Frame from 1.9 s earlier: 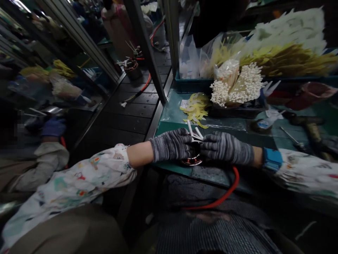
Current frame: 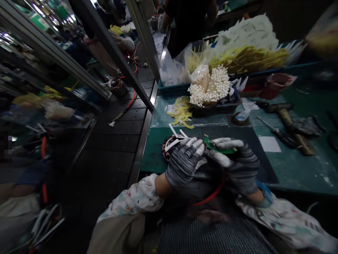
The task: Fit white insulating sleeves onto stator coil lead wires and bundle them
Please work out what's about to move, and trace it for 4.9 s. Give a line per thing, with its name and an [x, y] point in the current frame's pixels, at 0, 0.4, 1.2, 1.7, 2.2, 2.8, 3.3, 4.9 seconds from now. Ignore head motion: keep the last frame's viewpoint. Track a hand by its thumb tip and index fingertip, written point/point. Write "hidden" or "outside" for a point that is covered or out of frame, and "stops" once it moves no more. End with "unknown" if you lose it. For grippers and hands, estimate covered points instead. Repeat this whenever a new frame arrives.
copper-wound stator with white sleeves and orange cable: [175, 148] [180, 152] [181, 149] [178, 152] [178, 151] [179, 150] [175, 149] [179, 161]
left hand: [202, 159]/[205, 148] [188, 158]/[187, 137] [195, 152]/[191, 150] [174, 114]/[176, 110] [177, 111]/[178, 111] [176, 162]/[185, 158] [182, 169]/[185, 160] [181, 187]/[177, 156]
right hand: [211, 151]/[220, 151] [213, 132]/[203, 137] [193, 160]/[191, 153] [195, 152]/[195, 146] [195, 152]/[195, 147] [207, 144]/[204, 141] [184, 156]/[177, 149] [186, 175]/[177, 170]

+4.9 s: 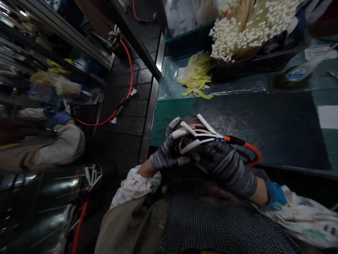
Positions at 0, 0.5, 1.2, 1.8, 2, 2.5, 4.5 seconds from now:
right hand: [197, 153]/[187, 146] [196, 152]/[186, 146] [195, 155]/[186, 150] [197, 155]/[184, 153] [196, 154]/[187, 151] [196, 154]/[185, 149] unknown

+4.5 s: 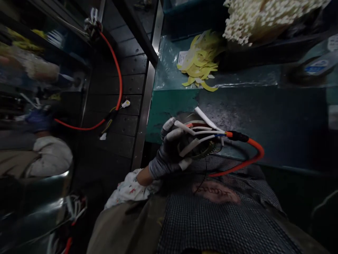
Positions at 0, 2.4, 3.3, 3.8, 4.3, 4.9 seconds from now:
copper-wound stator with white sleeves and orange cable: [192, 138] [192, 136] [193, 136] [195, 136] [212, 135] [211, 133]
left hand: [193, 162]/[182, 130] [195, 164]/[181, 134] [195, 165]/[180, 135] [192, 160]/[182, 134] [207, 158]/[204, 119] [215, 158]/[215, 122]

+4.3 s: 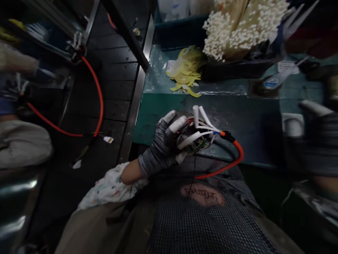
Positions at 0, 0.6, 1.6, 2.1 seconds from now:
copper-wound stator with white sleeves and orange cable: [192, 134] [192, 133] [192, 137] [206, 128]
left hand: [189, 156]/[185, 119] [196, 155]/[194, 122] [201, 160]/[177, 122] [208, 145]/[203, 113]
right hand: [274, 124]/[297, 97] [198, 142]/[212, 107] [198, 146]/[196, 140] [214, 141]/[208, 141]

